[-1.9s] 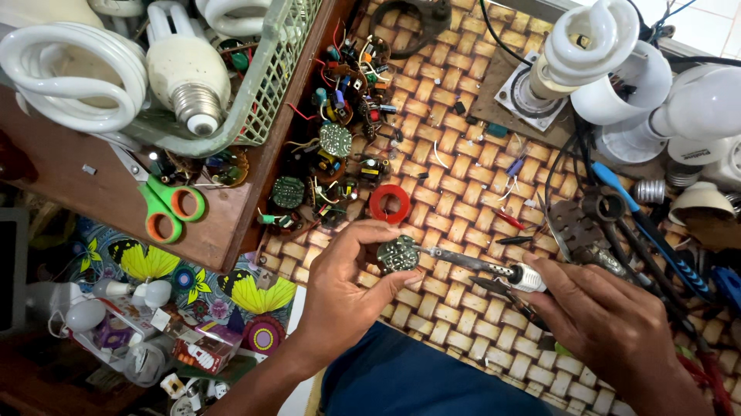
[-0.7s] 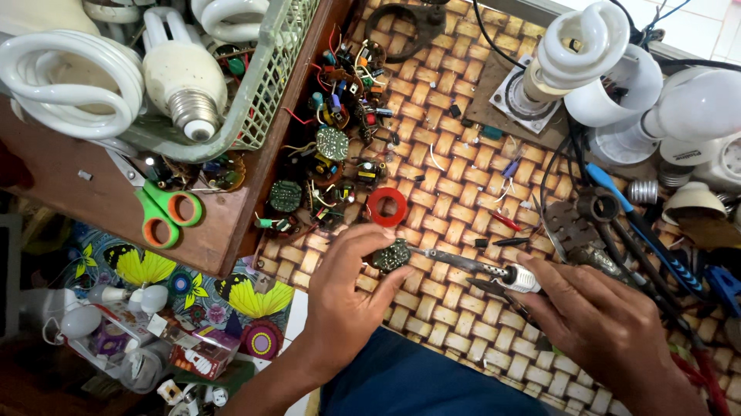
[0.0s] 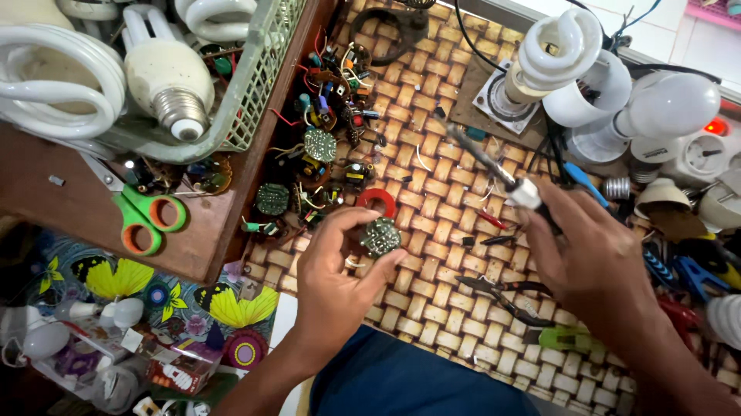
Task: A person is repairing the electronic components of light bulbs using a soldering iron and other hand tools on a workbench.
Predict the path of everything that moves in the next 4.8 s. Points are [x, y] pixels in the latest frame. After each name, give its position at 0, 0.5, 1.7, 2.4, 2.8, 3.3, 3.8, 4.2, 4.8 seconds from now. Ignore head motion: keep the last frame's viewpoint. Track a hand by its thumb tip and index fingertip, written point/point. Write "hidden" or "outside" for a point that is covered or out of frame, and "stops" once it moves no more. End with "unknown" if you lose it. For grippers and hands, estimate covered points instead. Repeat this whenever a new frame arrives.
small round green circuit board: [380, 237] [386, 224] [414, 224] [425, 229] [431, 231] [431, 231] [431, 231] [431, 231] hidden
soldering iron with white and black handle: [524, 193] [487, 126] [451, 108] [440, 116] stops
small black transistor: [468, 242] [468, 242] [468, 242] [486, 247] [486, 283] [488, 293] [480, 289] [485, 282] [550, 245]
left hand: [399, 252]/[375, 216] [399, 237]/[386, 205] [416, 238]/[417, 202] [413, 260]/[439, 227] [476, 281]/[476, 256] [493, 300]/[500, 284] [483, 297]/[474, 286] [486, 293]/[479, 280] [538, 249]/[548, 237]
right hand: [526, 220]/[535, 181] [489, 146]/[502, 122] [456, 132]/[472, 97] [482, 249]/[489, 244] [491, 289]/[490, 287] [494, 304]/[488, 308] [497, 295]/[483, 299] [502, 289]/[489, 283] [565, 245]/[564, 247]

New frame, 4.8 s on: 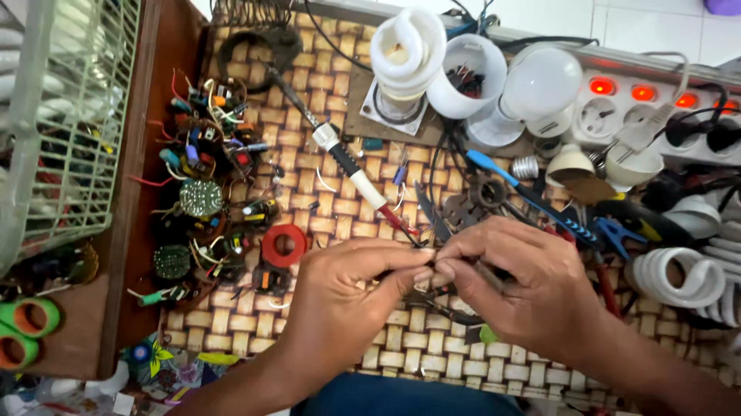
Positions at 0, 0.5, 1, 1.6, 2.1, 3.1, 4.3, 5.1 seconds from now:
small black transistor: [432, 265] [440, 223] [417, 222] [376, 188] [457, 113] hidden hidden hidden
left hand: [425, 269]/[429, 256] [437, 235]/[440, 223] [417, 231]/[417, 223] [378, 200]/[382, 192] [447, 137]/[453, 130] [463, 130]/[467, 125] [458, 135]/[467, 122] [461, 136]/[464, 124]
right hand: [444, 263]/[447, 263] [452, 226]/[450, 230] [440, 213]/[437, 217] [464, 190]/[461, 175] [530, 54]/[540, 60] [489, 68]/[497, 91] [496, 68]/[506, 86] [476, 90]/[486, 87]

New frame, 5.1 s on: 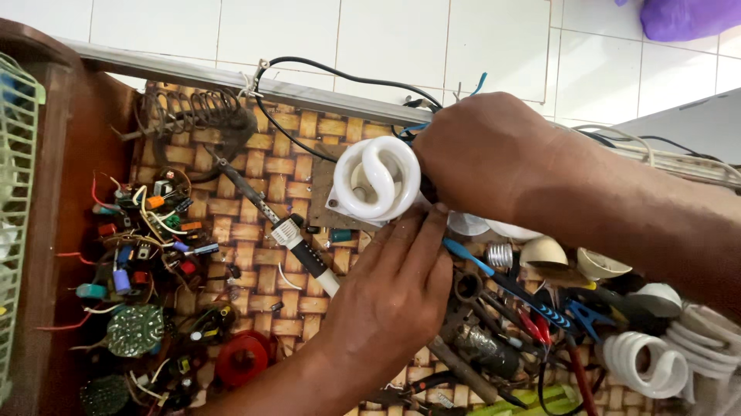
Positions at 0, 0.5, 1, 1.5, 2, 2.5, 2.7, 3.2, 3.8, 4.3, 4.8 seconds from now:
small black transistor: hidden hidden hidden [454, 245] [471, 246] [457, 215] [459, 219] [455, 226] [445, 239] [424, 243] [422, 241]
large dark cylindrical capacitor: hidden hidden [437, 171] [465, 128] [477, 135] [466, 158] [461, 170] [450, 165] [428, 174] hidden hidden
left hand: [439, 263]/[442, 241] [437, 263]/[440, 238] [432, 259]/[433, 251] [448, 251]/[454, 235] [468, 253]/[463, 241] [455, 240]/[454, 216] [454, 231]/[454, 211] [453, 233]/[453, 228] [442, 250]/[443, 248] [424, 257]/[429, 256] [419, 255]/[423, 253]
right hand: [451, 184]/[461, 182] [466, 171]/[473, 187] [475, 175]/[491, 177] [466, 174]/[431, 161] [475, 184]/[456, 187] [475, 195]/[477, 206] [463, 210]/[526, 197] [454, 209]/[475, 210] [467, 161]/[436, 151] [477, 183]/[475, 205] [459, 190]/[473, 208]

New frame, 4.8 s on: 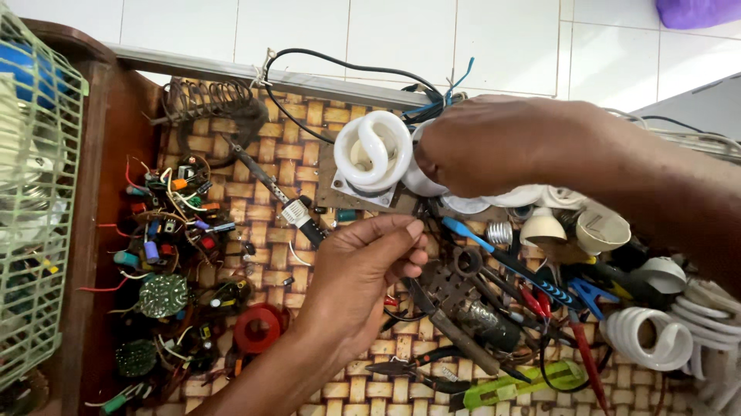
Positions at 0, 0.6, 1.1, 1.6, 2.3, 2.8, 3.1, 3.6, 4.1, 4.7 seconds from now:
small black transistor: [421, 215] [420, 212] [422, 210] [422, 211] [419, 228] [391, 310] [374, 357] [372, 380] [381, 357] [409, 256]
small green capacitor: hidden [436, 170] [448, 159] [444, 156] hidden hidden hidden hidden hidden hidden
small black component with leads: hidden hidden hidden hidden [451, 142] [438, 335] [428, 357] [414, 357] [433, 345] [418, 157]
left hand: [419, 227]/[423, 226] [416, 222]/[420, 221] [417, 221]/[421, 220] [418, 221]/[422, 223] [417, 243]/[418, 239] [385, 321]/[386, 308] [373, 371]/[371, 364] [365, 387]/[363, 383] [375, 366]/[375, 360] [406, 267]/[410, 267]
right hand: [455, 166]/[470, 182] [448, 150]/[426, 168] [446, 147]/[430, 162] [439, 142]/[430, 156] [467, 148]/[456, 150] [442, 364]/[430, 352] [442, 363]/[424, 347] [425, 360]/[416, 359] [440, 356]/[437, 348] [432, 155]/[443, 171]

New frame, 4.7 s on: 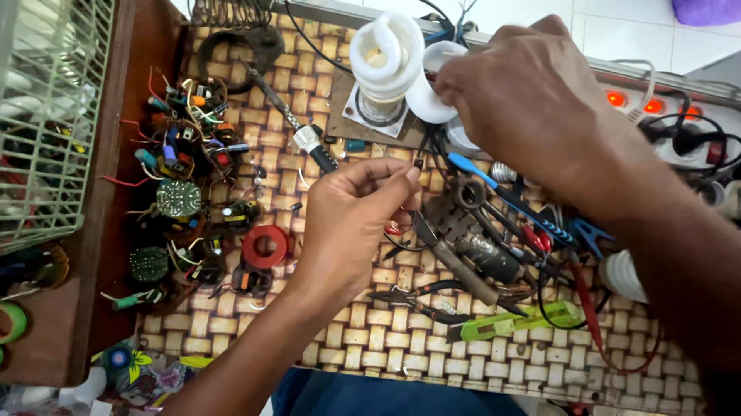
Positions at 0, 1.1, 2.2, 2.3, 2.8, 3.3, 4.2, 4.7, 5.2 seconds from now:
small black transistor: [418, 164] [423, 145] [430, 121] [429, 121] [430, 122] [429, 121] [433, 126] [438, 122] [433, 120]
left hand: [415, 174]/[418, 176] [422, 157]/[425, 157] [426, 129]/[428, 130] [425, 129]/[428, 130] [427, 129]/[429, 131] [425, 130]/[428, 131] [428, 136]/[433, 137] [434, 131]/[438, 134] [428, 127]/[433, 130]
right hand: [444, 72]/[454, 92] [462, 82]/[469, 96] [456, 74]/[438, 81] [457, 69]/[441, 81] [457, 73]/[470, 80] [458, 74]/[459, 94] [456, 74]/[462, 78] [464, 75]/[454, 88] [456, 63]/[438, 67]

